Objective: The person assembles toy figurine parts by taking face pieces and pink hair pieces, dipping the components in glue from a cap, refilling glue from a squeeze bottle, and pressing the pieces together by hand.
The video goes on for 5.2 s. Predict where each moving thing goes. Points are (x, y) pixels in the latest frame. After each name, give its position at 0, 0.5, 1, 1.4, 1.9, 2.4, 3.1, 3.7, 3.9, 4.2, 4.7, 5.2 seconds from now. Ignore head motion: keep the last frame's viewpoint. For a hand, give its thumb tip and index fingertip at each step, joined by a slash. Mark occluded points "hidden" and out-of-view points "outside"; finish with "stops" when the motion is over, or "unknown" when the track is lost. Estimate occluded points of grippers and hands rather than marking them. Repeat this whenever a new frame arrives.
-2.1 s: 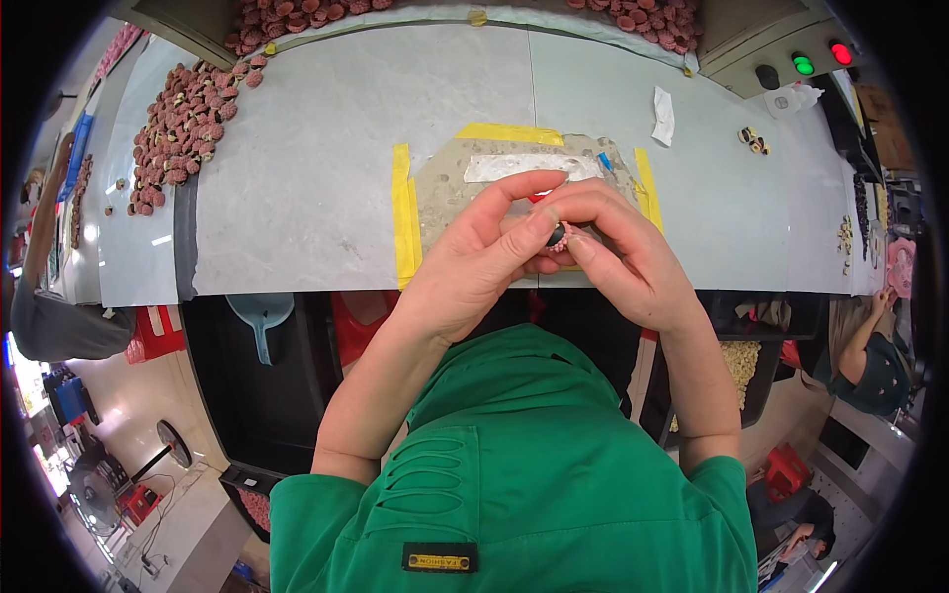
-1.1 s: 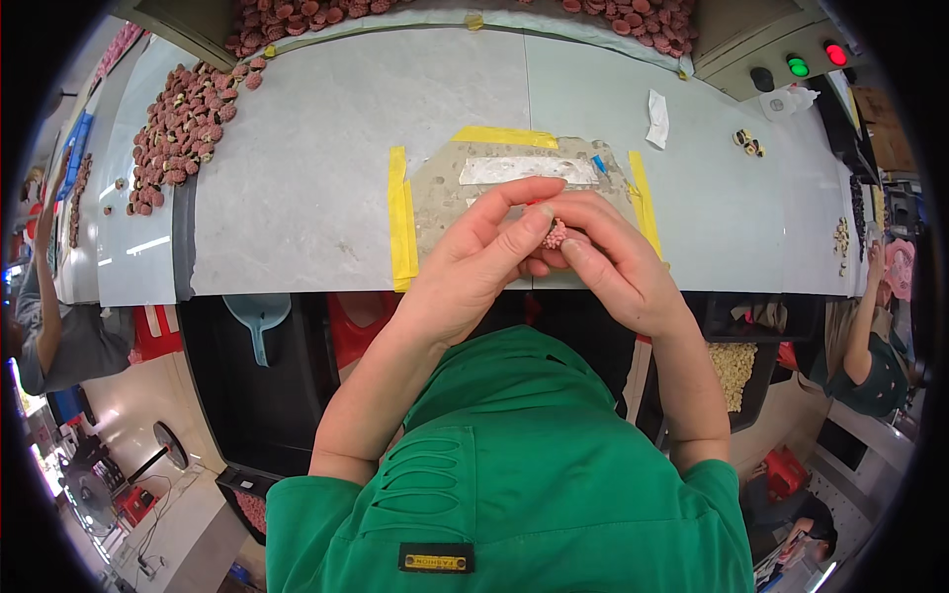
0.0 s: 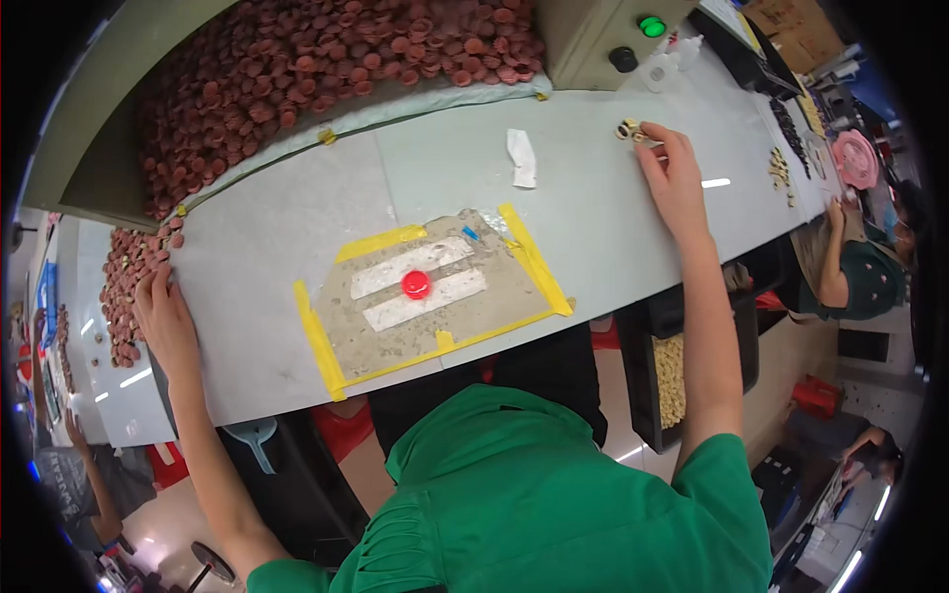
cream and black doll face piece: hidden (570, 208) (580, 207) (558, 216) (414, 285) (413, 287) (424, 282) (413, 306) (424, 316) (430, 320) (435, 327) (435, 331)
pink hair cap piece: hidden hidden hidden hidden (331, 267) (364, 306) (389, 304) (403, 311) (413, 314) (421, 322) (443, 331) (443, 338)
left hand: (180, 282)/(172, 265) (328, 125)/(310, 123) (286, 159)/(287, 141) (328, 131)/(313, 122) (327, 272)/(330, 233) (345, 319)/(358, 281) (369, 314)/(385, 282) (399, 327)/(395, 293) (409, 328)/(400, 283) (396, 325)/(382, 264) (411, 321)/(430, 279) (412, 323)/(431, 279)
right hand: (650, 148)/(650, 136) (592, 218)/(583, 184) (598, 214)/(591, 193) (574, 221)/(568, 204) (435, 287)/(421, 276) (444, 289)/(422, 280) (443, 289)/(423, 271) (428, 321)/(416, 295) (433, 327)/(419, 297) (432, 341)/(410, 310) (447, 344)/(423, 315) (458, 337)/(423, 322)

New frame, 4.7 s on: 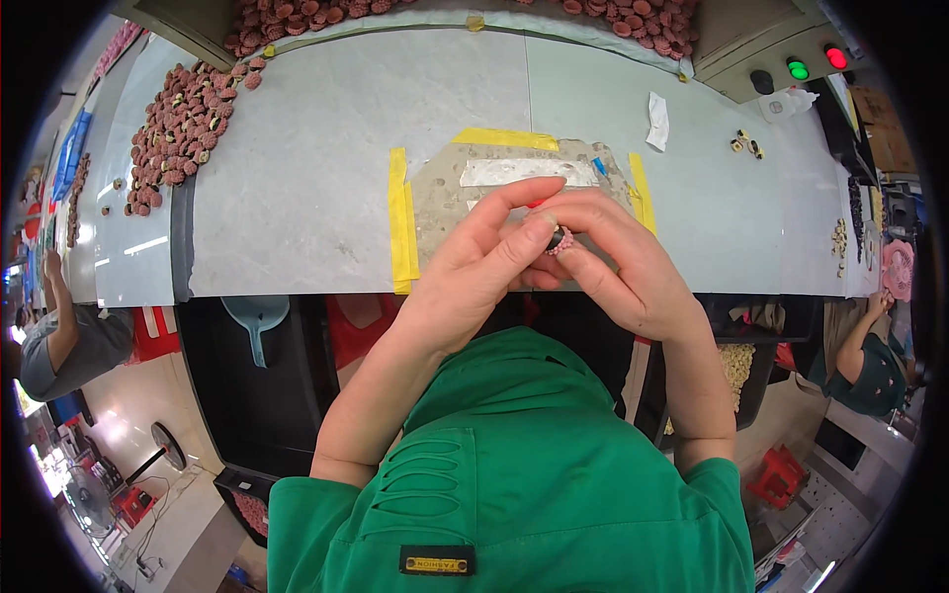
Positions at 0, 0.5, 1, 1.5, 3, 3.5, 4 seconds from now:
cream and black doll face piece: (556, 236) (554, 241) (555, 240) (317, 152) hidden hidden hidden
pile of pink-capped doll heads: (179, 126) (179, 126) (179, 126) (179, 126) (130, 172) (149, 137) (165, 114)
left hand: (541, 218)/(555, 188) (540, 221)/(556, 188) (546, 224)/(551, 186) (329, 164)/(330, 142) (195, 102)/(192, 88) (224, 79)/(228, 65) (436, 16)/outside
right hand: (567, 258)/(548, 219) (579, 255)/(545, 227) (579, 252)/(546, 227) (668, 220)/(647, 202) (733, 211)/(720, 199) (732, 220)/(725, 208) (798, 126)/(816, 127)

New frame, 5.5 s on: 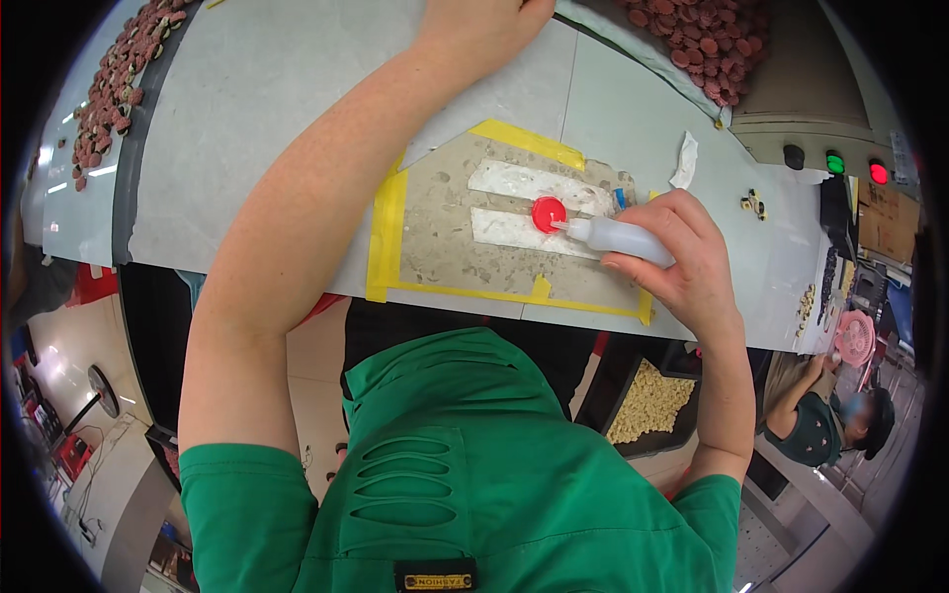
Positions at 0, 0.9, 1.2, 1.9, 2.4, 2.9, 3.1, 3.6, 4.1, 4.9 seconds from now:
translucent glue squeeze bottle: (623, 240) (800, 155) (786, 168) stops
bunch of cream and black doll face pieces: (805, 307) (805, 307) (805, 307) (813, 282) (811, 274) (796, 276) (787, 263) (746, 200) (753, 222) (753, 222)
cream and black doll face piece: hidden hidden hidden hidden hidden hidden (828, 283) (828, 283) (811, 274) (795, 268)
right hand: (619, 263)/(635, 224) (786, 159)/(797, 166) (799, 294)/(821, 319) (811, 270)/(818, 272) (811, 269)/(815, 267) (797, 270)/(804, 265) (786, 258)/(793, 251) (753, 205)/(764, 196) (805, 270)/(806, 266) (785, 253)/(785, 253)

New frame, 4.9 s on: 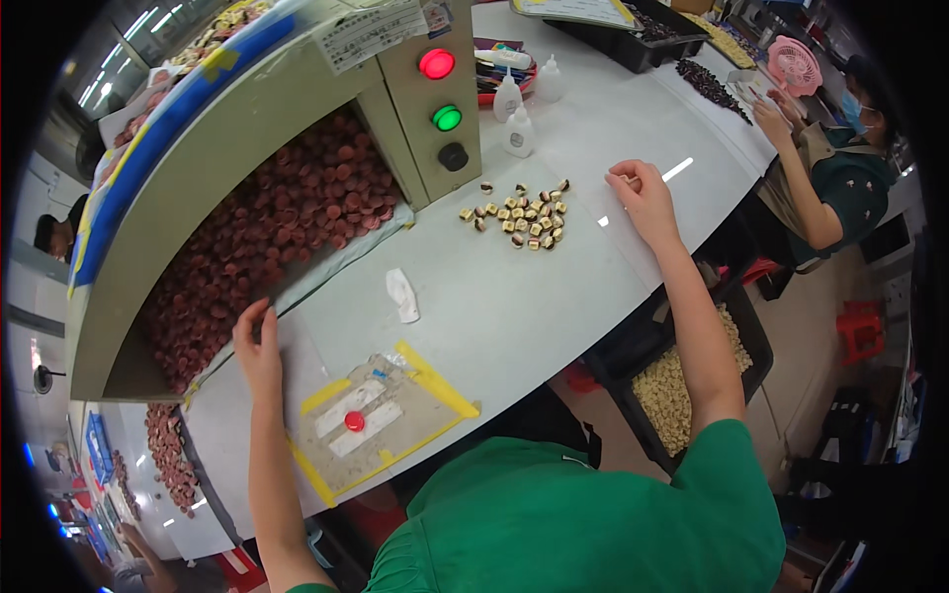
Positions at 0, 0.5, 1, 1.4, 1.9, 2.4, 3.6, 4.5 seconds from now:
cream and black doll face piece: (629, 179) hidden hidden hidden (450, 335) hidden (405, 339) (398, 329)
pink hair cap piece: hidden hidden hidden hidden hidden hidden (316, 440) (288, 440)
crumpled white tissue: (402, 295) (402, 295) (402, 295) (402, 295) (402, 295) (407, 264) hidden hidden
left hand: (272, 315)/(267, 305) (271, 316)/(268, 307) (263, 321)/(262, 310) (271, 271)/(259, 257) (293, 218)/(278, 197) (277, 226)/(271, 215) (306, 451)/(307, 422) (289, 450)/(282, 427)
right hand: (616, 179)/(620, 175) (633, 175)/(633, 165) (630, 174)/(635, 170) (593, 209)/(593, 201) (464, 333)/(466, 317) (420, 301)/(419, 293) (432, 326)/(420, 312) (426, 325)/(416, 307)

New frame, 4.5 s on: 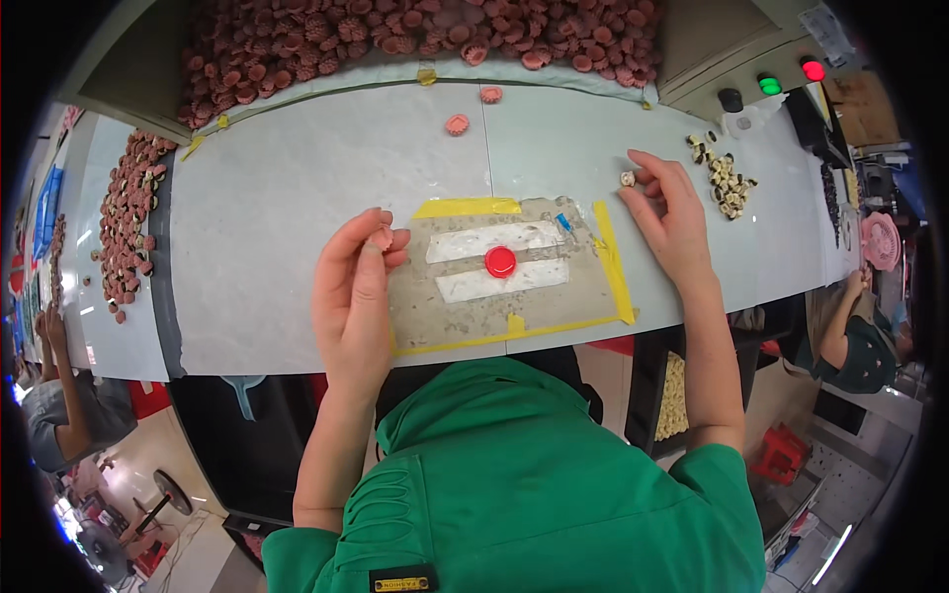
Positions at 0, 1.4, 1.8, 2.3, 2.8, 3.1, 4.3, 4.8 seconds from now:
cream and black doll face piece: (627, 178) (503, 265) (506, 267) (486, 286) (525, 310) hidden hidden hidden
pink hair cap piece: (381, 237) (452, 269) (463, 273) (470, 287) (509, 311) hidden hidden hidden
pink hair cap piece: (457, 125) (457, 125) (457, 125) (457, 125) (457, 125) (457, 125) (457, 125) (457, 184)
left hand: (376, 255)/(379, 212) (441, 288)/(449, 238) (447, 288)/(460, 245) (464, 304)/(465, 265) (492, 313)/(469, 224) (541, 330)/(534, 254) (384, 144)/(395, 106) (404, 148)/(405, 125)
right hand: (634, 192)/(636, 168) (521, 271)/(514, 255) (526, 273)/(518, 256) (492, 306)/(486, 279) (510, 332)/(505, 304) (526, 349)/(519, 320) (676, 163)/(674, 156) (637, 200)/(630, 181)

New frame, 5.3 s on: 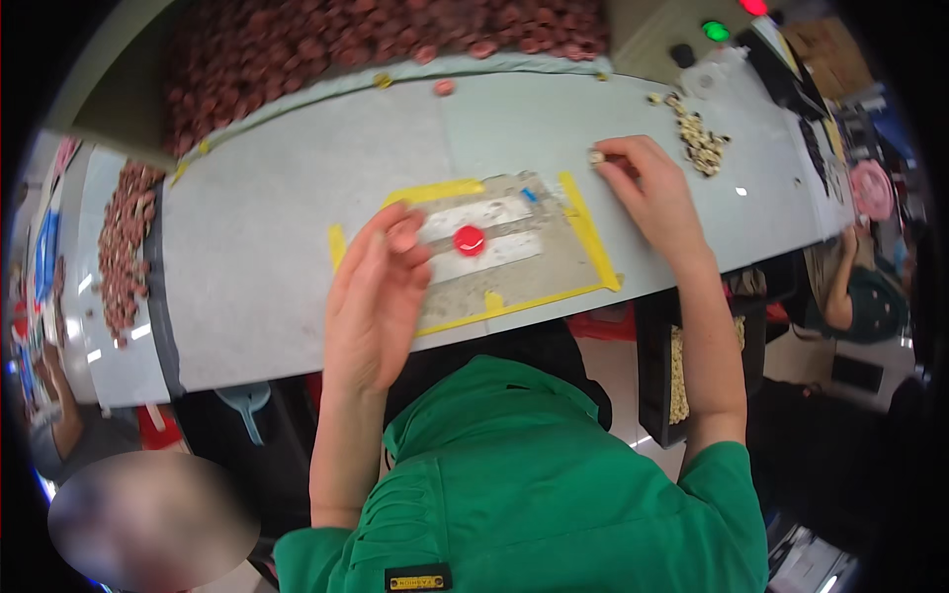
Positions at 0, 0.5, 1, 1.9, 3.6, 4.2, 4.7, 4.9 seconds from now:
pink hair cap piece: (403, 234) (423, 242) (408, 249) (435, 253) (413, 244) (403, 247) (389, 242) (395, 250)
cream and black doll face piece: (596, 157) (524, 219) (470, 245) (486, 236) (465, 242) (462, 225) (456, 225) (451, 247)
left hand: (380, 241)/(401, 206) (404, 255)/(418, 209) (402, 265)/(404, 222) (421, 266)/(430, 226) (380, 250)/(409, 216) (374, 254)/(401, 224) (361, 250)/(387, 219) (365, 259)/(390, 226)
right hand: (612, 169)/(609, 151) (549, 226)/(535, 202) (491, 250)/(480, 234) (501, 250)/(486, 225) (497, 242)/(479, 225) (489, 231)/(474, 211) (487, 228)/(464, 212) (486, 250)/(469, 239)

